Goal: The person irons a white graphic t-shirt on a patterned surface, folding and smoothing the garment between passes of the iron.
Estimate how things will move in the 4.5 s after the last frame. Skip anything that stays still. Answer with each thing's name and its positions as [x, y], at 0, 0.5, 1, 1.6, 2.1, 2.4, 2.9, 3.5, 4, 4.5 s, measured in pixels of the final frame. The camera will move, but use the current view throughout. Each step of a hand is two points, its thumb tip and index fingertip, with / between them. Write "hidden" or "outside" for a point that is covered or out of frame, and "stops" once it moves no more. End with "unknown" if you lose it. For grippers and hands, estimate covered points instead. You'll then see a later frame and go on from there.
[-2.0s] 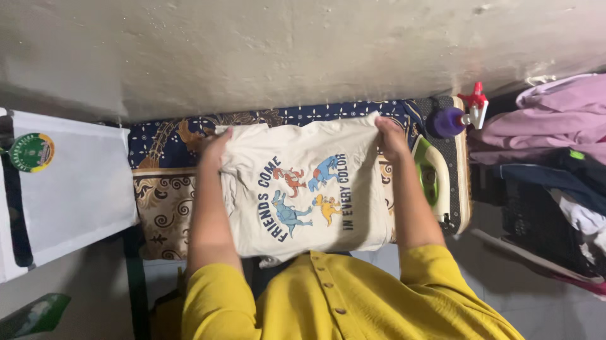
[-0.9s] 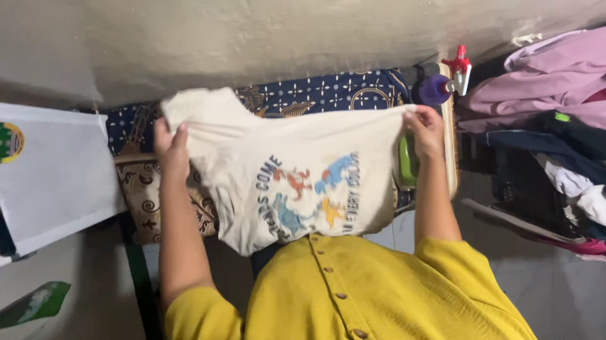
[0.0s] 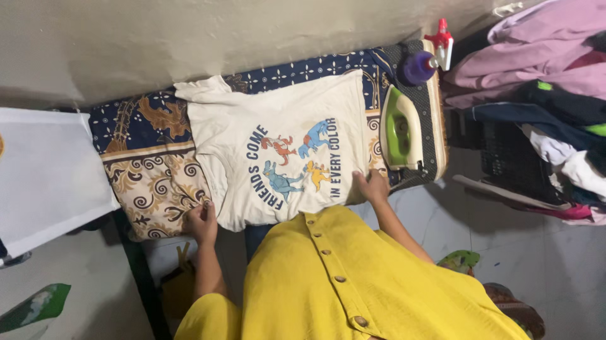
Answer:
green and white clothes iron: [401, 132] [401, 132] [401, 132] [401, 132] [401, 132] [398, 132] [352, 155] [360, 154] [366, 148] [365, 141]
left hand: [212, 199]/[203, 204] [227, 216]/[216, 214] [213, 225]/[205, 223] [230, 236]/[224, 236] [216, 227]/[195, 223] [260, 197]/[243, 179] [263, 194]/[246, 178] [264, 195]/[244, 177] [259, 185]/[248, 179] [322, 83]/[319, 79]
right hand: [355, 175]/[370, 173] [358, 186]/[366, 177] [372, 190]/[382, 178] [360, 202]/[380, 191] [392, 176]/[403, 166] [401, 134]/[415, 125] [361, 161]/[372, 148] [367, 161]/[380, 147] [373, 157]/[387, 143] [370, 156]/[383, 143]

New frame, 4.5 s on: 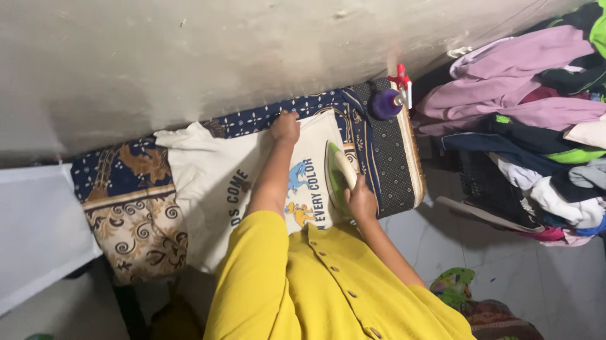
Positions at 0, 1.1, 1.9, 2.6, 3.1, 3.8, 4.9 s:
green and white clothes iron: [341, 178] [332, 146] [309, 161] [289, 157] [282, 166] [278, 179] [327, 170]
left hand: [299, 123]/[296, 119] [292, 118]/[294, 115] [240, 139]/[238, 137] [232, 137]/[232, 132] [214, 140]/[216, 137] [198, 194]/[188, 195] [186, 192]/[170, 188]
right hand: [347, 190]/[359, 178] [338, 156]/[349, 146] [315, 173]/[324, 162] [295, 169]/[303, 159] [291, 174]/[297, 165] [288, 188]/[294, 176] [334, 177]/[346, 166]

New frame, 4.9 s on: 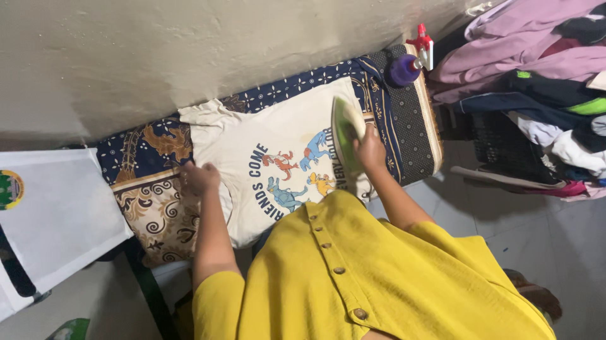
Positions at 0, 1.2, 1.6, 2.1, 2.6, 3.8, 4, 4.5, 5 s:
green and white clothes iron: [348, 132] [360, 142] [360, 127] [359, 123] [352, 117] [356, 124] [357, 141] [345, 141] [259, 178]
left hand: [212, 162]/[195, 160] [261, 201]/[244, 188] [262, 205]/[243, 190] [264, 206]/[243, 190] [265, 208]/[245, 192] [265, 209]/[244, 193] [264, 209]/[243, 193] [263, 209]/[242, 190] [260, 222]/[245, 205]
right hand: [356, 139]/[368, 127] [368, 149]/[381, 134] [367, 129]/[378, 120] [365, 129]/[378, 117] [361, 124]/[373, 113] [363, 128]/[375, 119] [364, 148]/[377, 133] [348, 146]/[362, 134] [266, 182]/[272, 173]

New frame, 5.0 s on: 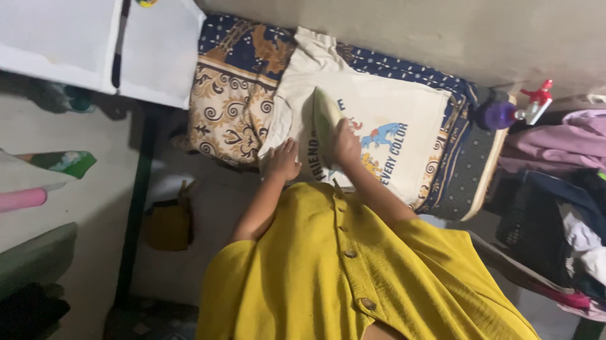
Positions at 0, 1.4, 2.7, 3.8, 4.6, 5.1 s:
green and white clothes iron: [328, 125] [310, 108] [301, 87] [302, 108] [307, 147] [304, 160]
left hand: [298, 164]/[294, 143] [284, 95]/[275, 96] [271, 102]/[269, 104] [269, 157]/[260, 155] [260, 154]/[254, 156] [259, 153]/[255, 156]
right hand: [332, 131]/[341, 126] [318, 116]/[323, 109] [307, 93]/[316, 84] [308, 112]/[319, 103] [314, 153]/[322, 147] [319, 167]/[320, 155]

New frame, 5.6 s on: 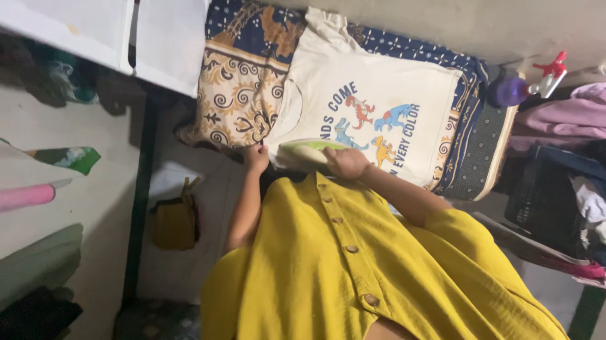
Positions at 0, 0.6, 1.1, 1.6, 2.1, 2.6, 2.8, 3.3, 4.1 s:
green and white clothes iron: [312, 155] [345, 151] [341, 144] [324, 113] [318, 93] [335, 86] [341, 95] [360, 90] [410, 111]
left hand: [268, 143]/[265, 148] [267, 142]/[264, 147] [265, 145]/[248, 135] [266, 145]/[238, 120] [266, 145]/[239, 119] [265, 146]/[237, 120] [265, 145]/[237, 119] [263, 146]/[234, 120] [294, 136]/[284, 111]
right hand: [328, 158]/[325, 150] [360, 157]/[362, 150] [355, 149]/[358, 142] [329, 121]/[337, 117] [319, 98]/[330, 91] [341, 89]/[352, 84] [346, 99]/[359, 90] [369, 94]/[379, 88] [418, 114]/[431, 109]

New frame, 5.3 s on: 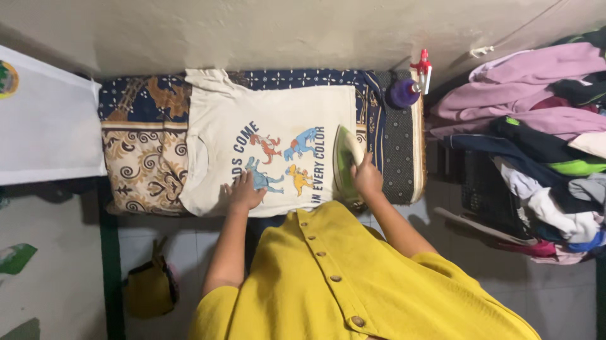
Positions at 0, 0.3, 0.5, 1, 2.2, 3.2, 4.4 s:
white dinosaur graphic t-shirt: [269, 149] [269, 149] [269, 149] [269, 149] [279, 139] [280, 123] [282, 140]
green and white clothes iron: [348, 161] [349, 122] [349, 144] [334, 166] [404, 134] stops
left hand: [266, 189]/[248, 169] [264, 198]/[245, 181] [263, 196]/[246, 179] [249, 201]/[236, 187] [220, 199]/[205, 196] [221, 175]/[221, 174] [202, 199]/[209, 196]
right hand: [354, 166]/[368, 154] [354, 120]/[368, 112] [356, 148]/[367, 133] [351, 171]/[348, 157] [348, 189]/[359, 188] [341, 175]/[352, 176] [396, 160]/[398, 159]

